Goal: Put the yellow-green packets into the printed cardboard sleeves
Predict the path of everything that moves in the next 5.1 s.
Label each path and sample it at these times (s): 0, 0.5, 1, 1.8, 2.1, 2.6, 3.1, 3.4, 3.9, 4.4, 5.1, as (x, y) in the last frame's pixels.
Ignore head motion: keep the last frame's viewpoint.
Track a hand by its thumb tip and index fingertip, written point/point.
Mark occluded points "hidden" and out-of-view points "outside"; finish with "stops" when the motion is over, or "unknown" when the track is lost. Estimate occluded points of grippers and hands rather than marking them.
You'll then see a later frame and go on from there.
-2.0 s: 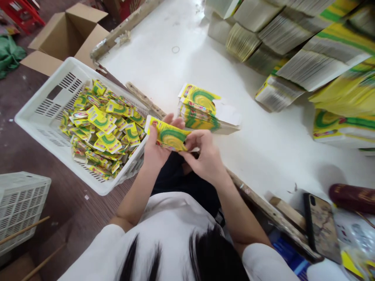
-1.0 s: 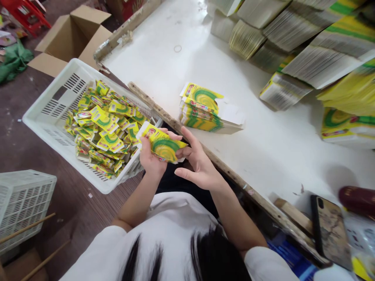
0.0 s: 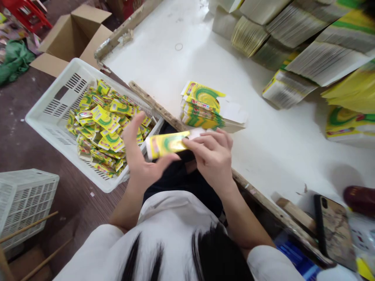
yellow-green printed cardboard sleeve: (170, 144) (185, 154) (187, 142) (130, 126) (121, 113) hidden hidden hidden hidden hidden hidden
yellow-green printed cardboard sleeve: (204, 97) (204, 97) (204, 97) (204, 97) (206, 94) (199, 111) (202, 101) (204, 99) (174, 130) (159, 143) (171, 139)
left hand: (177, 151)/(147, 117) (191, 165)/(186, 143) (180, 155)/(177, 135) (150, 142)/(128, 120) (166, 145)/(159, 130) (187, 132)/(178, 122) (193, 113)/(177, 104) (192, 107)/(180, 96) (156, 115)/(167, 107) (135, 125)/(154, 127) (159, 131)/(160, 129)
right hand: (191, 146)/(180, 145) (185, 147)/(176, 131) (192, 146)/(183, 131) (199, 128)/(204, 103) (210, 106)/(215, 97) (212, 118)/(211, 107) (213, 118)/(214, 100) (211, 117)/(217, 103) (183, 153)/(192, 148) (167, 158)/(171, 149) (189, 146)/(184, 143)

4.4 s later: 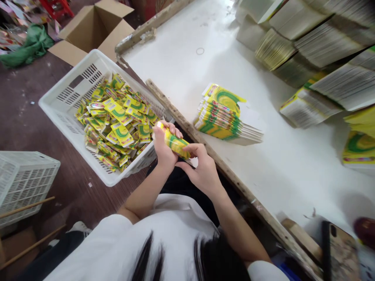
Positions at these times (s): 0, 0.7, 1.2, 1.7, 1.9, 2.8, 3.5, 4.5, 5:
yellow-green printed cardboard sleeve: (176, 144) (190, 143) (198, 152) (204, 155) (199, 155) (156, 118) (122, 109) stops
yellow-green printed cardboard sleeve: (224, 98) (224, 98) (224, 98) (224, 98) (224, 98) (224, 98) (211, 112) (178, 140) (202, 134)
left hand: (153, 123)/(169, 128) (175, 132)/(175, 130) (203, 165)/(198, 139) (202, 166)/(207, 145) (204, 163)/(201, 136) (165, 136)/(144, 116) (195, 148)/(193, 128) (175, 146)/(184, 134) (181, 142)/(161, 115)
right hand: (178, 161)/(184, 152) (203, 152)/(198, 148) (209, 158)/(236, 134) (208, 158)/(205, 127) (194, 161)/(191, 141) (219, 140)/(238, 115) (214, 133)/(230, 122) (179, 161)/(187, 144) (217, 145)/(207, 137)

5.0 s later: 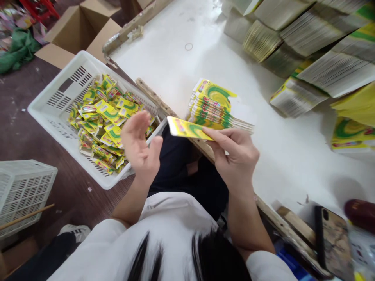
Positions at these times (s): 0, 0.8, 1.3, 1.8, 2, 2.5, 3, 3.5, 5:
yellow-green printed cardboard sleeve: (191, 130) (191, 149) (192, 152) (185, 147) (190, 145) (190, 145) (193, 139) (192, 139) (168, 143)
left hand: (168, 140)/(148, 114) (203, 161)/(194, 130) (201, 159)/(193, 133) (200, 158)/(188, 137) (198, 155)/(186, 133) (192, 152)/(185, 130) (191, 151)/(189, 132) (190, 151)/(189, 131) (152, 132)/(165, 128)
right hand: (206, 140)/(196, 134) (197, 140)/(189, 122) (190, 154)/(192, 121) (185, 156)/(178, 135) (195, 146)/(182, 139) (196, 149)/(180, 140) (194, 146)/(190, 137) (191, 148)/(188, 135) (178, 158)/(179, 143)

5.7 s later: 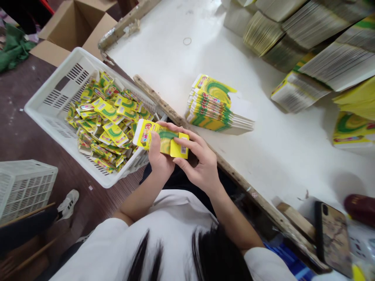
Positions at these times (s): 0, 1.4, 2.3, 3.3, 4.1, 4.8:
yellow-green printed cardboard sleeve: (162, 139) (167, 141) (164, 141) (107, 111) hidden hidden
yellow-green printed cardboard sleeve: (215, 89) (215, 89) (215, 89) (215, 89) (205, 109) (181, 122)
left hand: (152, 127)/(163, 126) (151, 136)/(168, 127) (154, 135)/(169, 127) (159, 123)/(163, 122) (179, 111)/(175, 101) (174, 119)/(184, 106)
right hand: (173, 159)/(174, 141) (177, 160)/(190, 131) (171, 153)/(178, 139) (211, 126)/(226, 78) (215, 123)/(219, 107) (191, 140)/(200, 129)

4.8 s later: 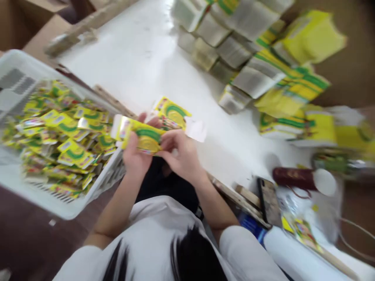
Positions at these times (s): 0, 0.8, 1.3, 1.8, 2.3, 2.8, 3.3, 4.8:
yellow-green printed cardboard sleeve: (142, 137) (131, 144) (143, 153) (157, 159) (150, 160) (137, 149) (131, 153) hidden
yellow-green printed cardboard sleeve: (173, 112) (173, 112) (173, 112) (173, 112) (173, 112) (173, 112) (173, 112) (151, 155)
right hand: (158, 149)/(165, 138) (129, 175)/(132, 153) (165, 156)/(155, 153) unknown

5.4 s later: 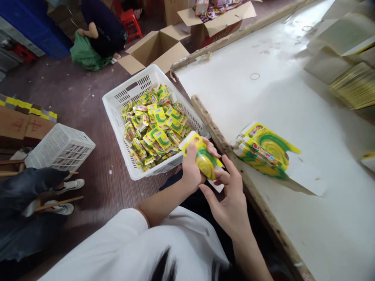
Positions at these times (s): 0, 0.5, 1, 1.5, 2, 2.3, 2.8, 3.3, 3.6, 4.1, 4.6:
yellow-green printed cardboard sleeve: (203, 158) (213, 167) (232, 174) (241, 189) (247, 171) (221, 168) (219, 163) (219, 166) (180, 134) hidden hidden
yellow-green printed cardboard sleeve: (272, 144) (272, 144) (272, 144) (272, 144) (272, 144) (272, 144) (272, 144) (272, 144) (272, 144) (280, 141) (223, 159)
left hand: (193, 140)/(207, 143) (219, 159)/(213, 150) (243, 199)/(245, 166) (242, 198)/(250, 178) (245, 187)/(230, 146) (208, 145)/(206, 137) (209, 144)/(204, 143) (209, 146)/(205, 144) (169, 127)/(157, 123) (204, 144)/(196, 134) (231, 159)/(238, 145)
right hand: (202, 181)/(222, 155) (225, 179)/(220, 172) (242, 188)/(256, 178) (243, 178)/(239, 155) unknown

